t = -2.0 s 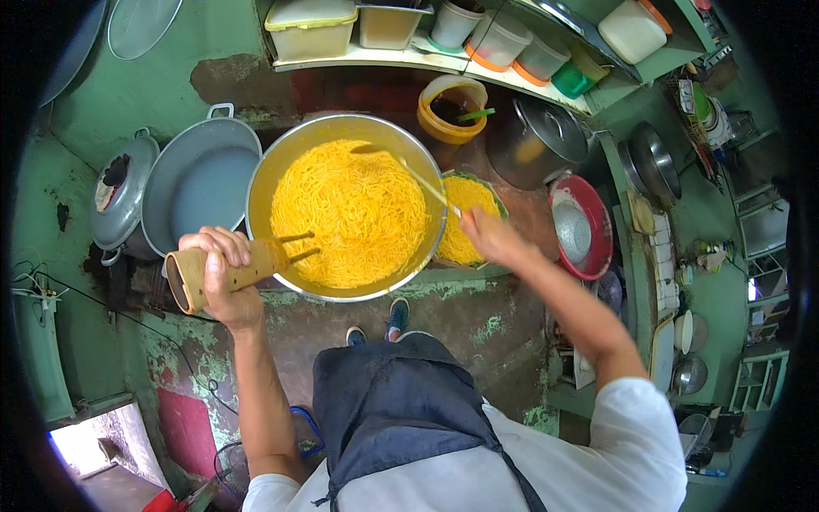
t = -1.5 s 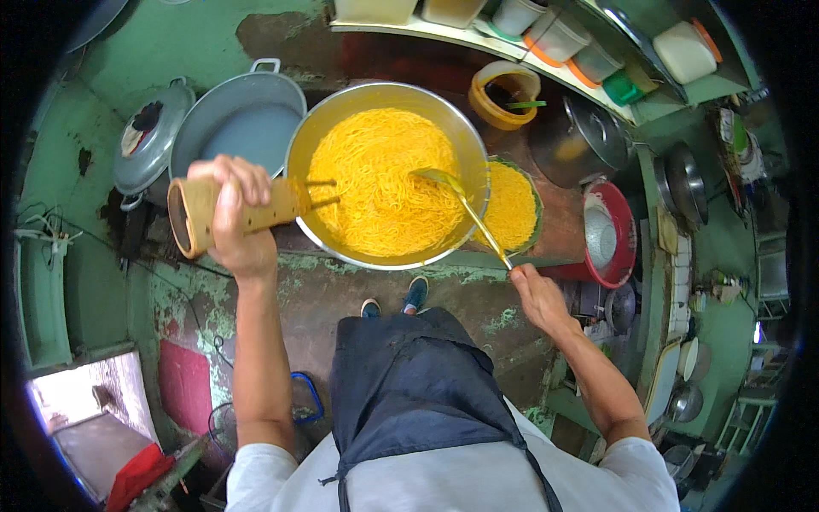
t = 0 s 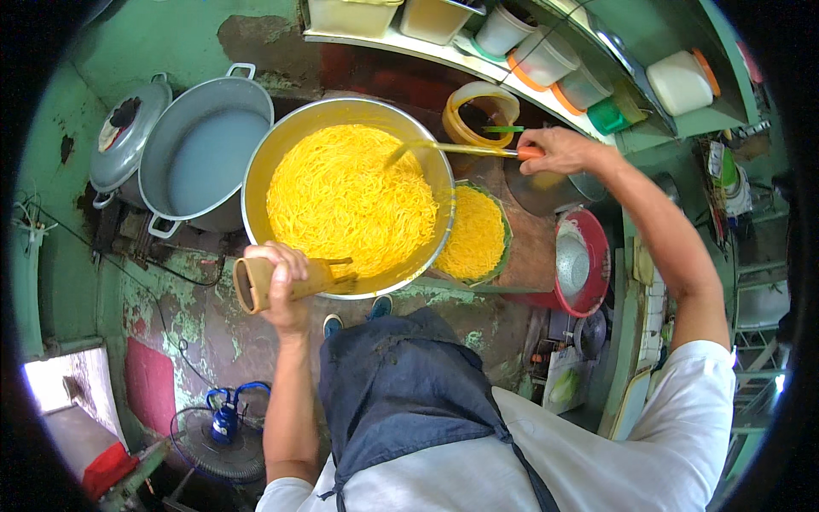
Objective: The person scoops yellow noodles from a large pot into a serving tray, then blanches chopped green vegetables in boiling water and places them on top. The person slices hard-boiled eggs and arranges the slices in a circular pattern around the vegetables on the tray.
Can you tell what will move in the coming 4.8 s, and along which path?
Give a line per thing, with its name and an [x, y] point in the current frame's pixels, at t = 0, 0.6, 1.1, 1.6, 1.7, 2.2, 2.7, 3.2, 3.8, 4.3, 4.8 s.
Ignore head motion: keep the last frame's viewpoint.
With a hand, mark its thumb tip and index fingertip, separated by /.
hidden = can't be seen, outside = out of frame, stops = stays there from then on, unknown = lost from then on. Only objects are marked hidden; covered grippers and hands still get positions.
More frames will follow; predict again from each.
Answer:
two-pronged fork with wooden handle: [297, 278] [304, 174] [226, 206] [226, 236] [241, 264] [340, 324] [479, 260] [536, 270] [493, 250] [506, 261] [513, 272]
metal ladle with orange handle: [468, 150] [422, 267] [403, 245] [460, 231] [430, 297] [386, 305] [331, 313] stops
left hand: [283, 264]/[278, 259] [283, 143]/[281, 145] [191, 178]/[196, 179] [206, 226]/[203, 226] [220, 257]/[217, 256] [380, 392]/[409, 374] [458, 326]/[457, 313] [424, 327]/[422, 324] [436, 303]/[434, 302] [434, 282]/[428, 285] [427, 283]/[435, 287]
right hand: [529, 164]/[525, 151] [419, 290]/[419, 291] [410, 308]/[412, 318] [464, 254]/[474, 254] [421, 282]/[417, 296] [375, 294]/[324, 313] [500, 298]/[502, 258] [556, 291]/[552, 266] [515, 274]/[513, 248] [530, 283]/[528, 258] [528, 297]/[530, 273]

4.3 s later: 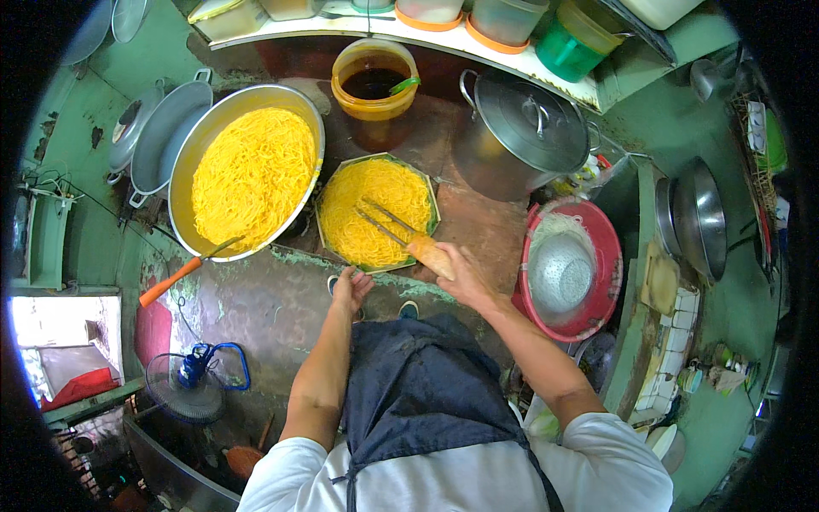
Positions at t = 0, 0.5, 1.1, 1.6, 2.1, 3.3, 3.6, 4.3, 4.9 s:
two-pronged fork with wooden handle: [420, 248] [434, 264] [445, 267] [447, 249] [389, 206] [331, 93] stops
octagonal serving tray of noodles: [376, 212] [376, 212] [376, 212] [376, 212] [376, 212] [377, 239] [375, 244] [428, 253] [580, 389]
left hand: [351, 265]/[355, 269] [342, 265]/[359, 272] [334, 268]/[361, 271] [345, 268]/[359, 272] [363, 269]/[364, 267] [313, 270]/[336, 278] [312, 267]/[340, 269] [368, 211]/[386, 223] [583, 336]/[569, 345]
right hand: [445, 280]/[444, 247] [446, 299]/[454, 268] [462, 300]/[466, 267] [455, 282]/[465, 253] [450, 233]/[432, 191] [418, 180]/[419, 187] [401, 184]/[414, 198] [498, 247]/[493, 253] [613, 412]/[599, 412]

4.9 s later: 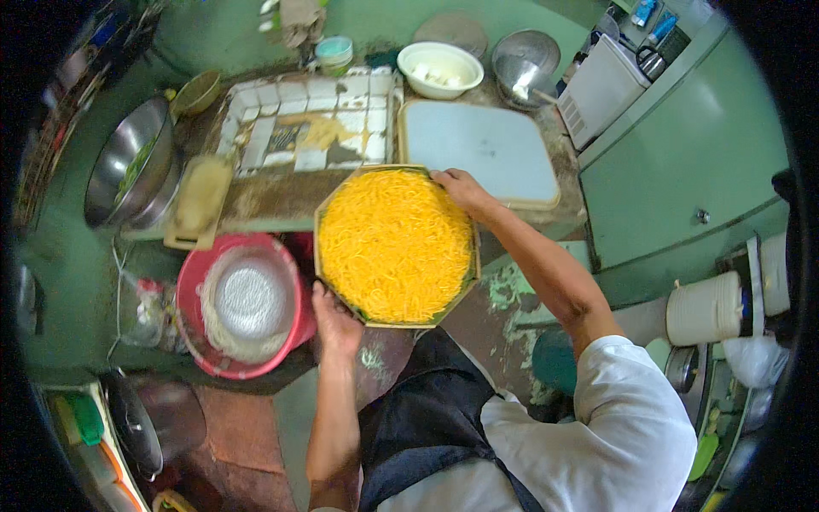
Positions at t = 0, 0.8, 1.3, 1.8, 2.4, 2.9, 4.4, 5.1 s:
octagonal serving tray of noodles: [395, 246] [481, 147] [481, 147] [481, 147] [481, 147] [481, 147] hidden hidden
left hand: [316, 283]/[341, 276] [351, 175]/[369, 176] [208, 252]/[224, 241] [201, 305]/[213, 299] [185, 332]/[197, 330] [40, 281]/[40, 273] [109, 228]/[115, 222] [96, 218]/[109, 213]
right hand: [432, 173]/[438, 183] [534, 123]/[532, 134] [370, 92]/[371, 94] outside unknown

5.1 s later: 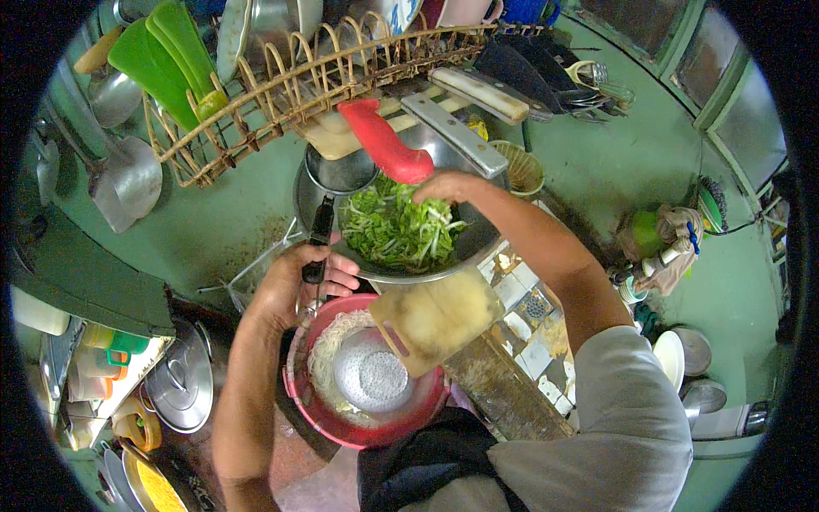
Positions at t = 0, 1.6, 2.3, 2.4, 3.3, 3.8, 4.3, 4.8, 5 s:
small strainer with black handle: [339, 169] [375, 209] [372, 208] [381, 211] [385, 254] [247, 435] hidden outside [127, 509]
portion of chopped green vegetables: [425, 205] [378, 209] [369, 205] [377, 207] [391, 221] [262, 375] outside [123, 511] [128, 504]
left hand: [324, 246]/[340, 240] [346, 257]/[362, 263] [343, 282]/[359, 293] [351, 282]/[365, 296] [407, 302]/[424, 298] outside outside outside outside
right hand: [411, 206]/[414, 176] [417, 151]/[404, 123] [432, 178]/[428, 152] [396, 184]/[395, 155] [413, 280]/[388, 291] [334, 417]/[318, 395] outside [137, 507]/[142, 508] [139, 500]/[143, 502]

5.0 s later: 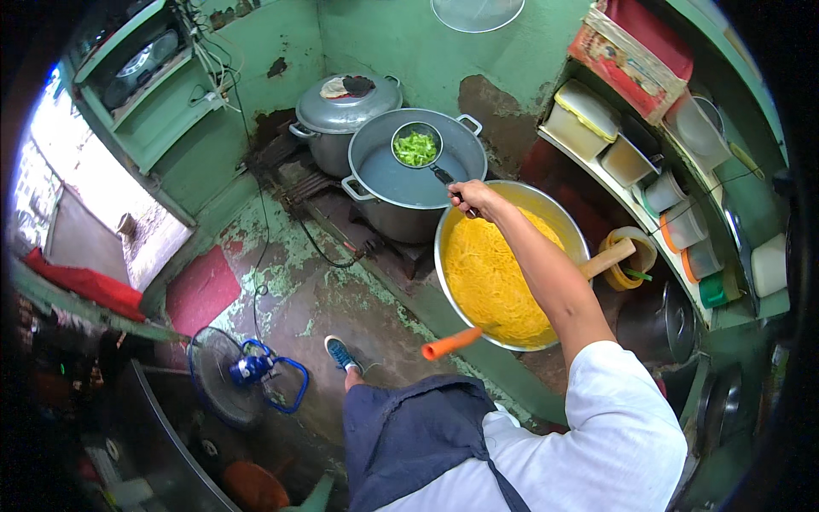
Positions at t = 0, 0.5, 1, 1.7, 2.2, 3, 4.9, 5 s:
small strainer with black handle: [417, 147] [410, 152] [413, 166] [407, 150] [416, 167] [420, 156] [414, 170] [414, 169]
portion of chopped green vegetables: [415, 148] [408, 153] [413, 165] [407, 150] [416, 167] [420, 156] [411, 168] [412, 168]
left hand: [347, 465]/[350, 468] [199, 305]/[205, 308] [247, 287]/[253, 293] [270, 189]/[274, 196] [282, 201]/[283, 208] [273, 222]/[278, 223] [295, 204]/[297, 208] [294, 206]/[296, 211]
right hand: [450, 187]/[453, 197] [428, 186]/[428, 194] [409, 201]/[413, 206] [386, 180]/[380, 180] [396, 194]/[391, 195] [396, 186]/[392, 188] [391, 197]/[384, 196] [390, 196]/[383, 196]

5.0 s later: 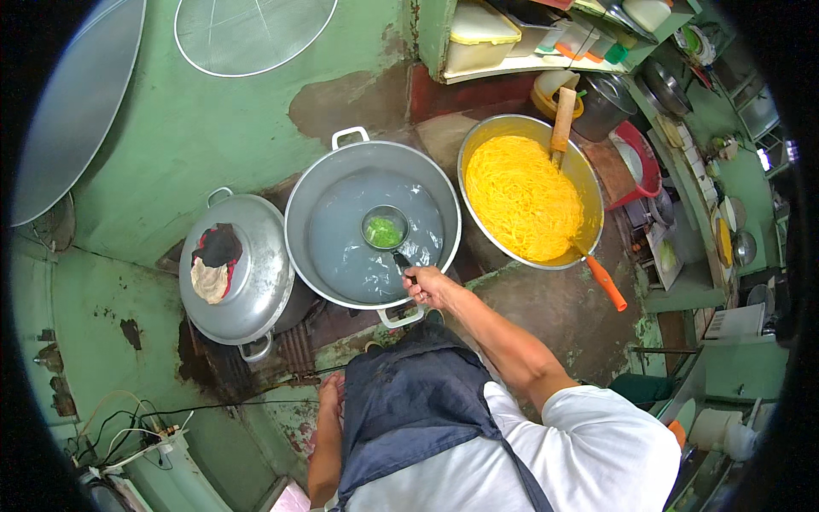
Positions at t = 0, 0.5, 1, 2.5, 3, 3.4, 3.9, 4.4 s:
small strainer with black handle: [385, 229] [380, 223] [379, 212] [378, 214] [348, 247] [384, 226] [379, 222] [358, 238]
portion of chopped green vegetables: [383, 232] [379, 225] [380, 216] [380, 219] [350, 254] [374, 241] [383, 218] [351, 245]
left hand: [337, 375]/[339, 373] [347, 383]/[346, 381] [345, 380]/[347, 377] [346, 401]/[348, 399] [357, 398]/[358, 397] [324, 354]/[327, 352] [338, 344]/[343, 345] [324, 347]/[328, 345]
right hand: [406, 272]/[408, 281] [399, 265]/[401, 273] [403, 256]/[404, 265] [415, 250]/[416, 248] [374, 272]/[371, 278] [407, 244]/[407, 249] [388, 276]/[388, 275] [397, 250]/[394, 253]

